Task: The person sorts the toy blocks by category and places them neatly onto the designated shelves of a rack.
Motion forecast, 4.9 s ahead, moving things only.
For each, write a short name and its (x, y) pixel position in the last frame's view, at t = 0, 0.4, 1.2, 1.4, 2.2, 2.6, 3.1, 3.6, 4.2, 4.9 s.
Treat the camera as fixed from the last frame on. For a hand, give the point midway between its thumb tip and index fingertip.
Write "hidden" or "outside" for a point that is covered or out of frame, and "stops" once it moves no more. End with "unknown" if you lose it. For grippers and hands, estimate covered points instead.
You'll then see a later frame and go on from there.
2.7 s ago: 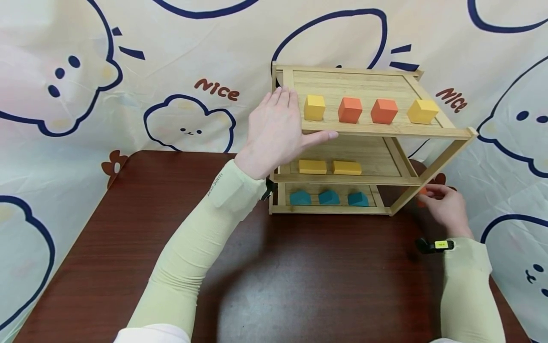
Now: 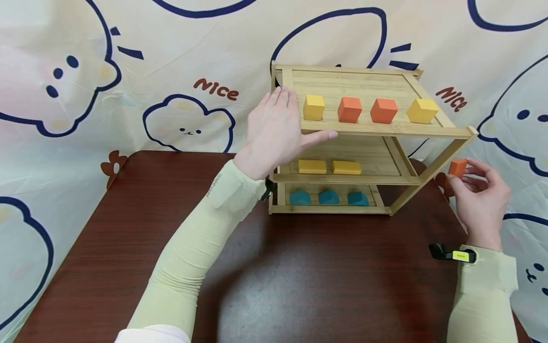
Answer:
orange rectangular block: (457, 169) (465, 163) (472, 157) (472, 156) (456, 154) (448, 156) (435, 160) (409, 170) (396, 171) (390, 166)
right hand: (454, 166) (460, 161) (469, 153) (468, 153) (452, 152) (445, 154) (431, 160) (405, 171) (388, 174) (381, 167)

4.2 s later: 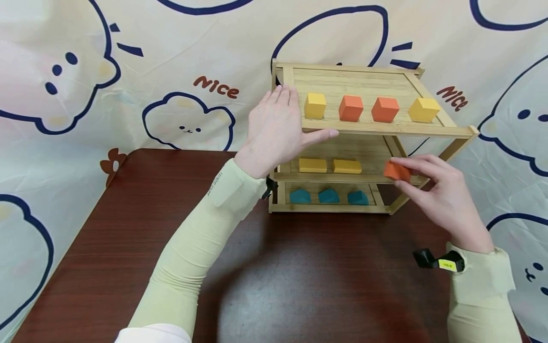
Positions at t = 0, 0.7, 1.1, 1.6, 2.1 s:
orange rectangular block: (396, 171) (391, 166) (387, 163) (383, 162) hidden
right hand: (389, 173) (381, 166) (377, 164) (375, 162) unknown

